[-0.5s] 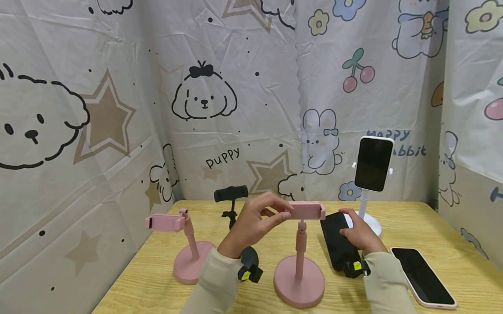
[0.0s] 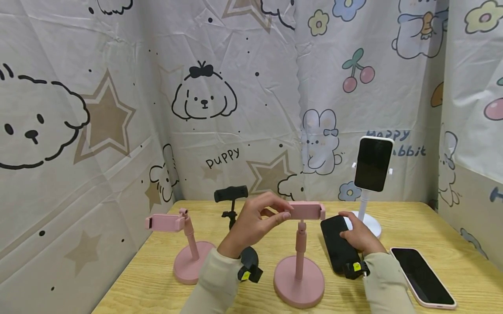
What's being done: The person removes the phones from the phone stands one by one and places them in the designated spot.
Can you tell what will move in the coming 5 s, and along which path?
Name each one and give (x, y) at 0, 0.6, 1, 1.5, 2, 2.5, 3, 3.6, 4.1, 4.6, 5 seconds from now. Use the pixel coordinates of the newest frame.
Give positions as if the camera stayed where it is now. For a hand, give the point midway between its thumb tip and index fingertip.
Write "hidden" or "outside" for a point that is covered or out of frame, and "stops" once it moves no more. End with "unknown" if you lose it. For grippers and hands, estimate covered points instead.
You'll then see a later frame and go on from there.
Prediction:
pink phone stand: (300, 251) (300, 251) (300, 251) (300, 251) (300, 251) (300, 251) (300, 251) (300, 251) (301, 252) (294, 245) (288, 238)
left hand: (283, 211) (283, 211) (284, 211) (283, 211) (283, 211) (284, 210) (283, 207) (283, 209) (281, 211) (275, 204) (270, 198)
right hand: (331, 221) (335, 225) (339, 227) (339, 232) (340, 233) (341, 231) (333, 218) (320, 199) (313, 208) (303, 203) (297, 195)

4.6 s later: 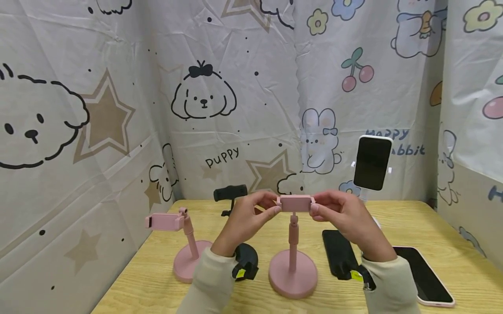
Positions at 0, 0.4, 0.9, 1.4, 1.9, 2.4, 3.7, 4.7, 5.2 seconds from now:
pink phone stand: (293, 243) (287, 237) (284, 233) stops
white phone stand: (363, 194) (363, 194) (363, 194) (363, 194) (363, 194) (363, 194) (363, 194) (373, 203) (373, 202)
left hand: (274, 203) (269, 197) (266, 192) (262, 191) (262, 191) (265, 192) stops
right hand: (302, 202) (297, 194) (292, 195) (289, 194) (289, 194) (306, 185) (374, 178) (374, 174) (378, 175)

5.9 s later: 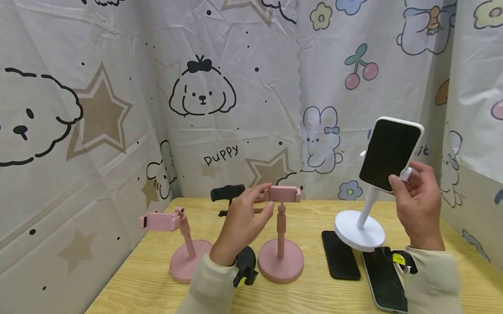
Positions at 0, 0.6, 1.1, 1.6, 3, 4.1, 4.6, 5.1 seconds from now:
white phone stand: (369, 202) (317, 240) (290, 265) (297, 272) (290, 293) stops
phone in white case: (391, 155) (327, 177) (292, 203) (296, 216) (304, 243) stops
left hand: (266, 193) (272, 196) (274, 215) (279, 228) (282, 250) (270, 251) stops
right hand: (385, 168) (332, 191) (303, 213) (302, 224) (301, 251) (309, 227) stops

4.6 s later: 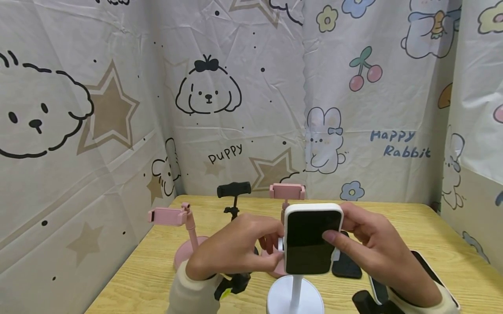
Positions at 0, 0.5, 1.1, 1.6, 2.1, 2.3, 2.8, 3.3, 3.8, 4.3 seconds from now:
white phone stand: (297, 286) (295, 287) (295, 295) (295, 300) (293, 303) (293, 303) (298, 280) (299, 280) (297, 280) (289, 277)
phone in white case: (312, 240) (314, 241) (311, 248) (307, 251) (312, 252) (322, 251) (359, 227) (374, 213) (374, 208) (355, 211)
left hand: (274, 247) (274, 249) (276, 253) (283, 251) (281, 254) (282, 254) (282, 255) (279, 254) (273, 252) (263, 248)
right hand: (315, 222) (318, 222) (318, 229) (314, 231) (318, 227) (329, 225) (365, 204) (382, 191) (379, 187) (357, 189)

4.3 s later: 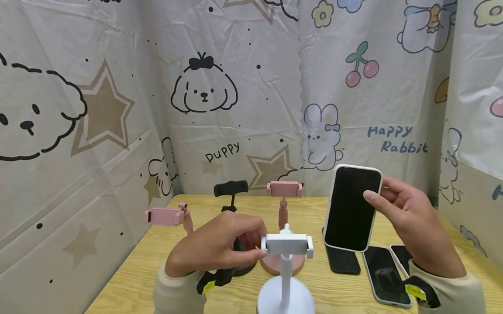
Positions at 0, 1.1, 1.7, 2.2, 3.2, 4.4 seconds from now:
phone in white case: (352, 208) (357, 273) (353, 291) (352, 294) stops
left hand: (260, 247) (251, 242) (252, 241) (252, 242) (253, 244) (259, 244)
right hand: (354, 186) (347, 236) (343, 266) (342, 271) (343, 283) (343, 286)

